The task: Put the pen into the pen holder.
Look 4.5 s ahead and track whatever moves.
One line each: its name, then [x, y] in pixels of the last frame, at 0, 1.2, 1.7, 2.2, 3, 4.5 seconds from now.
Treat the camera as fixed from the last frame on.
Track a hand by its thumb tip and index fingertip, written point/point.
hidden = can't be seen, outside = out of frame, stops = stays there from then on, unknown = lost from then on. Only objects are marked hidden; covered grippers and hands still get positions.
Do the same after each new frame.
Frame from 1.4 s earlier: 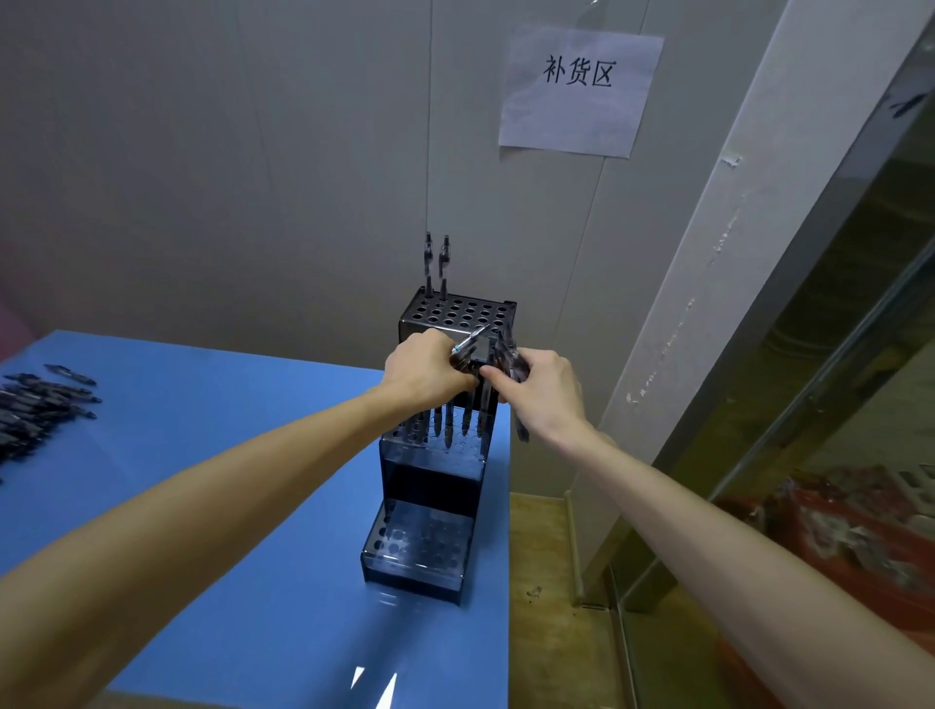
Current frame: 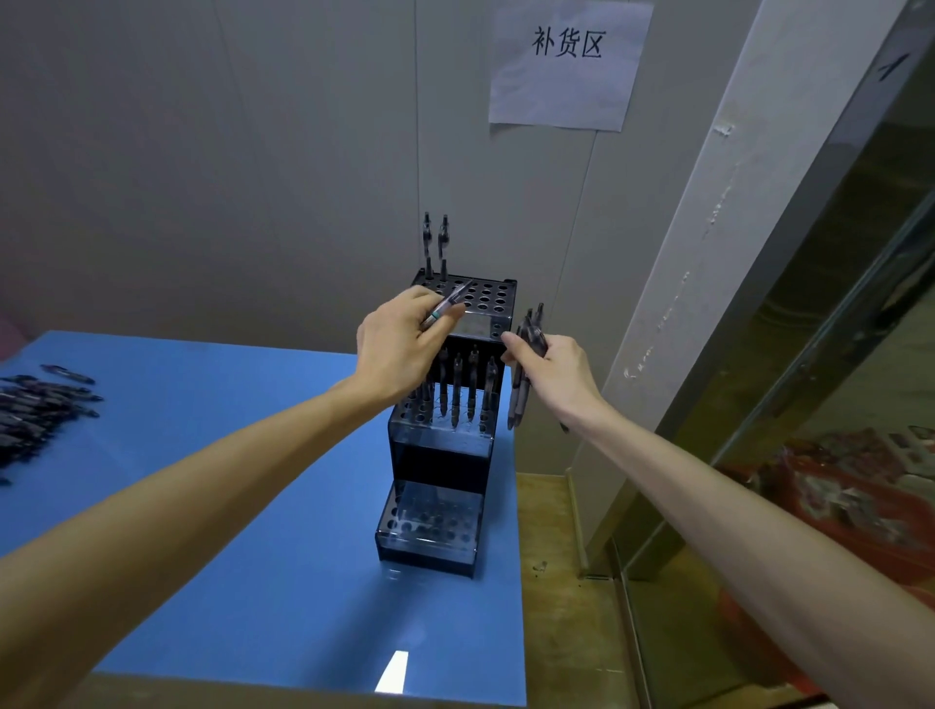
black gel pen: [443, 307] [449, 319] [454, 322] [460, 342] [450, 346] [462, 375]
bunch of black gel pens: [526, 363] [514, 362] [504, 369] [506, 378] [533, 379] [501, 381]
left hand: [459, 302]/[445, 329] [476, 342]/[471, 331] [478, 347]/[474, 336] [474, 372]/[468, 367] [462, 347]/[441, 347] [470, 376]/[452, 366]
right hand: [508, 332]/[514, 368] [494, 343]/[509, 357] [485, 355]/[502, 367] [486, 375]/[502, 384] [518, 344]/[515, 368] [480, 380]/[490, 384]

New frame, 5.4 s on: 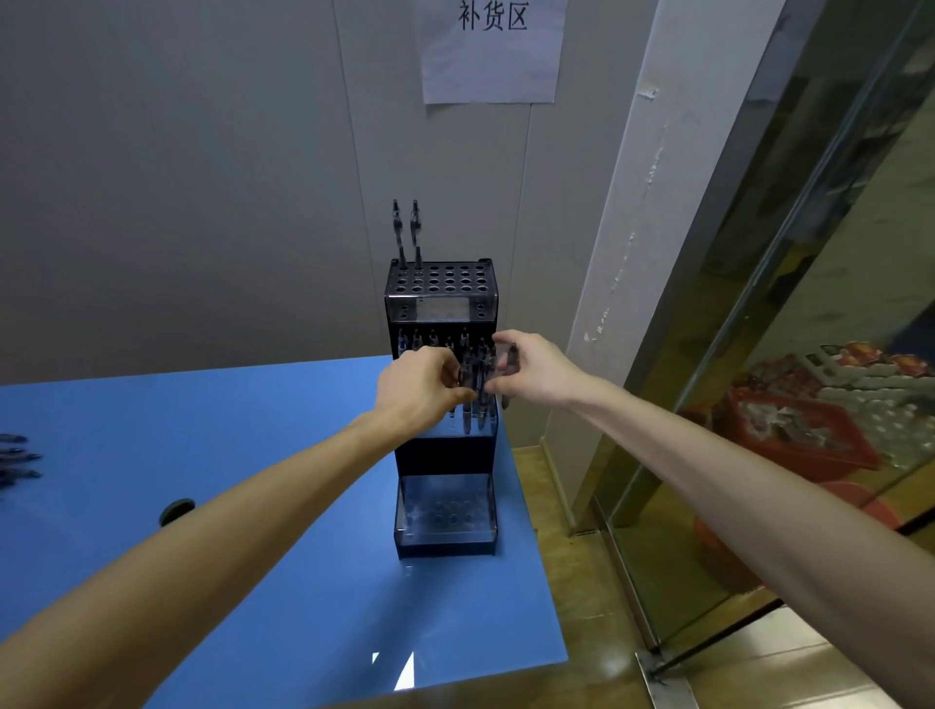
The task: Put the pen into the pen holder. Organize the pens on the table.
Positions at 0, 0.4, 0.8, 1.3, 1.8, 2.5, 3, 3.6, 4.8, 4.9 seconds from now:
bunch of black gel pens: [505, 365] [513, 325] [465, 339] [454, 356] [453, 363] [451, 380] hidden hidden hidden hidden
left hand: [478, 388]/[457, 380] [452, 374]/[426, 382] [400, 377]/[389, 395] [393, 399]/[377, 413] [397, 402]/[365, 433] [399, 404]/[365, 440] [397, 398]/[366, 384] [247, 591]/[199, 532] outside outside
right hand: [492, 381]/[493, 336] [509, 318]/[511, 295] [450, 311]/[452, 318] [444, 333]/[455, 331] [445, 327]/[458, 324] [436, 361]/[457, 349] [435, 380]/[459, 348] [359, 552]/[378, 456] outside outside

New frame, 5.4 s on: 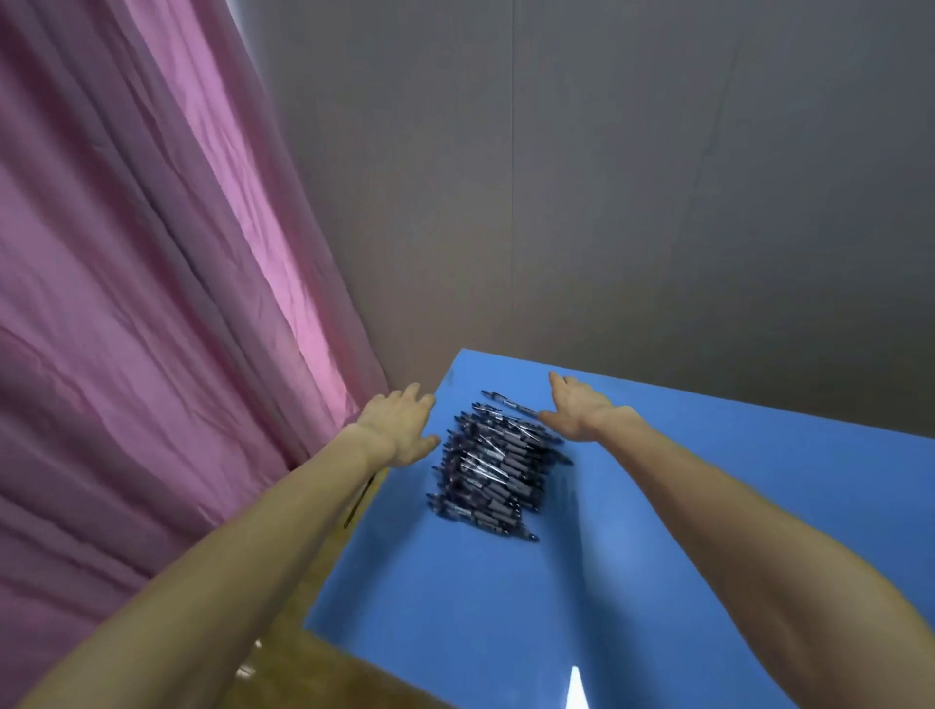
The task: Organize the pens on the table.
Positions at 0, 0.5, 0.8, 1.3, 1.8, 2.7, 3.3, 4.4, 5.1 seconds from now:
bunch of black gel pens: hidden hidden hidden [494, 405] [496, 409] [519, 418] [538, 424] [548, 431] [567, 430]
bunch of black gel pens: [511, 408] [511, 408] [510, 406] [522, 413] [520, 413] [546, 412] [578, 431] [591, 438] [615, 443]
left hand: [436, 436]/[427, 398] [468, 405]/[460, 385] [479, 406]/[476, 389] [488, 401]/[476, 398] [479, 404]/[478, 395] [514, 419]/[507, 395] [537, 409]/[524, 375] [554, 411]/[521, 394] [574, 417]/[568, 406]
right hand: [539, 412]/[556, 380] [532, 411]/[535, 391] [517, 410]/[525, 400] [519, 417]/[526, 411] [524, 416]/[533, 408] [539, 414]/[558, 401] [564, 427]/[590, 424] [581, 419]/[599, 423] [612, 425]/[625, 431]

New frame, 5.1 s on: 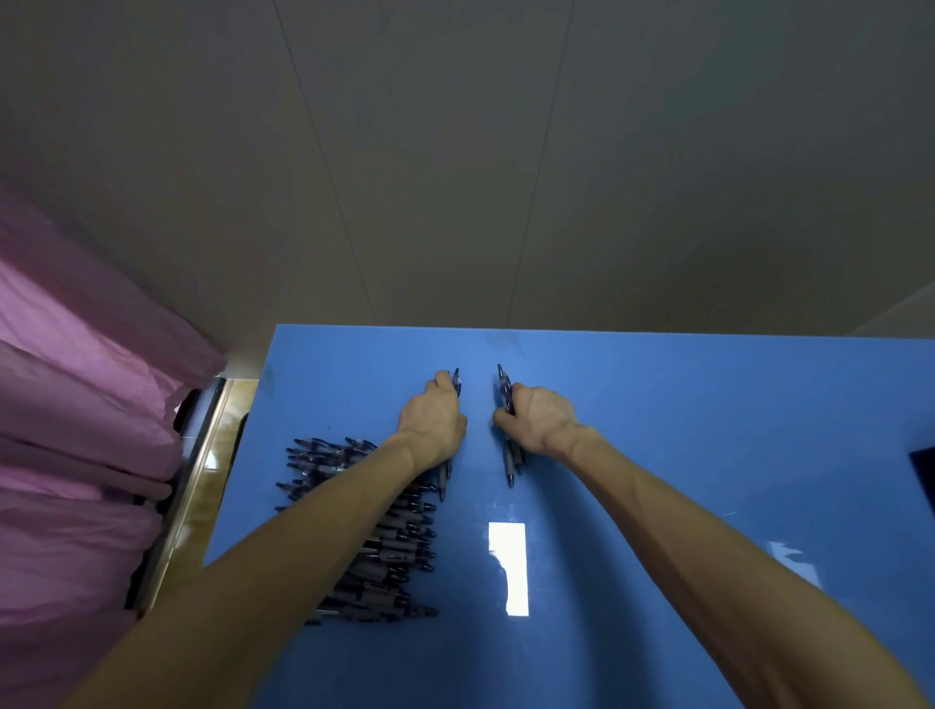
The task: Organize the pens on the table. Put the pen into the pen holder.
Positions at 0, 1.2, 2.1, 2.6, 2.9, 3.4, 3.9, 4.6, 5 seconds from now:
bunch of black gel pens: [449, 428] [510, 542] hidden hidden hidden outside outside outside outside
bunch of black gel pens: [508, 422] [733, 570] hidden hidden hidden hidden outside outside outside
left hand: [454, 410]/[444, 392] [551, 511]/[525, 512] unknown
right hand: [503, 407]/[518, 407] [707, 562]/[698, 583] unknown

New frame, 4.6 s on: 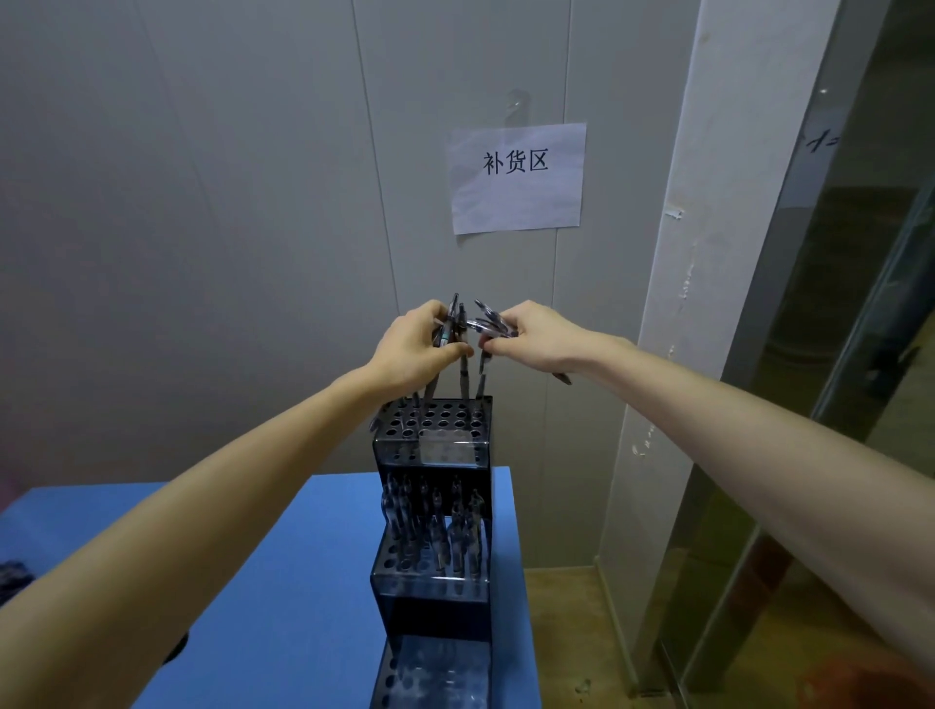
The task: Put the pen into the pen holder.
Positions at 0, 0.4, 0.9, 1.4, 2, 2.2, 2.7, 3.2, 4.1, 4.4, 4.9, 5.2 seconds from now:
bunch of black gel pens: [450, 346] [450, 374] [443, 380] [415, 351] [406, 338] [422, 348] [432, 361] [432, 356] [424, 382] [388, 352] [424, 365] [437, 367]
bunch of black gel pens: [501, 335] [496, 334] [486, 348] [518, 334] [507, 335] [503, 337] [495, 331] [477, 325] [476, 345] [506, 345] [490, 366] [487, 361]
left hand: [471, 350]/[456, 329] [470, 378]/[450, 357] [468, 386]/[445, 373] [429, 331]/[412, 362] [427, 303]/[426, 305] [451, 325]/[443, 316] [454, 349]/[441, 336] [444, 344]/[437, 328] [439, 364]/[440, 352] [394, 318]/[405, 305] [427, 313]/[437, 309] [442, 325]/[454, 322]
right hand: [488, 343]/[508, 354] [484, 345]/[486, 352] [476, 362]/[492, 365] [497, 310]/[498, 327] [489, 322]/[507, 344] [487, 326]/[496, 348] [473, 321]/[489, 341] [448, 322]/[479, 339] [445, 339]/[474, 370] [482, 303]/[478, 328] [479, 308]/[485, 343] [487, 300]/[481, 332]

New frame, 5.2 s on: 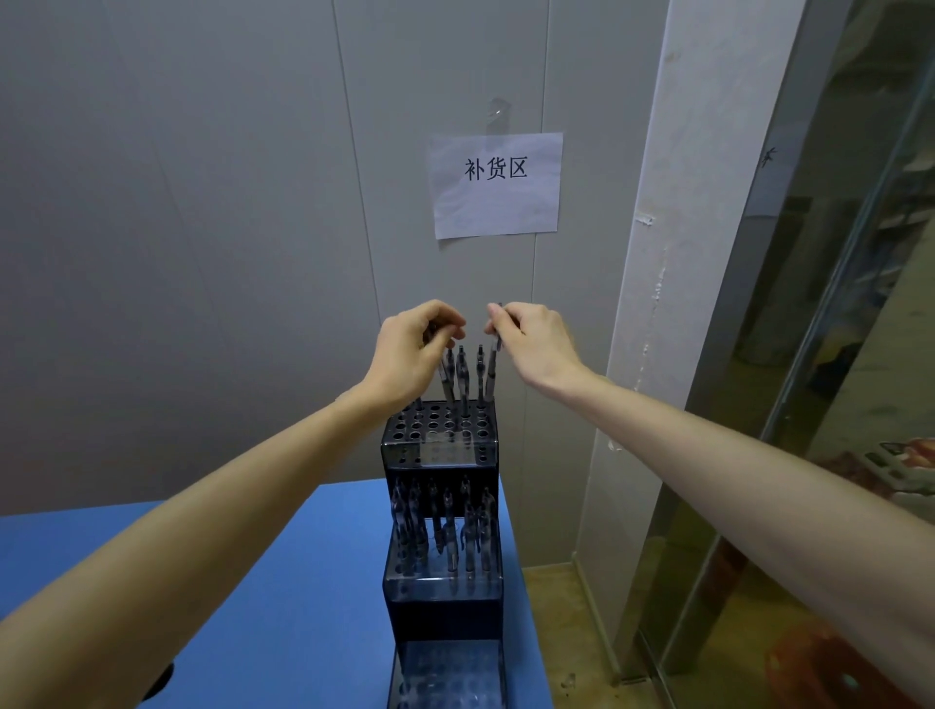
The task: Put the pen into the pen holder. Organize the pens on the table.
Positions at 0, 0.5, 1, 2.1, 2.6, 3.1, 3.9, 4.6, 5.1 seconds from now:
bunch of black gel pens: [444, 368] [443, 382] [448, 389] [446, 387] [446, 387] [446, 387] [446, 387] hidden hidden
bunch of black gel pens: [492, 361] [477, 375] [481, 381] [481, 383] [481, 383] [481, 383] [481, 383] hidden hidden
left hand: [450, 326]/[461, 324] [452, 343]/[457, 335] [449, 373]/[454, 327] [422, 394]/[412, 352] [391, 466]/[361, 401] outside unknown
right hand: [493, 301]/[486, 333] [460, 336]/[487, 369] [469, 360]/[482, 364] [475, 382]/[497, 357] [494, 462]/[533, 402] outside/[471, 637] outside outside outside

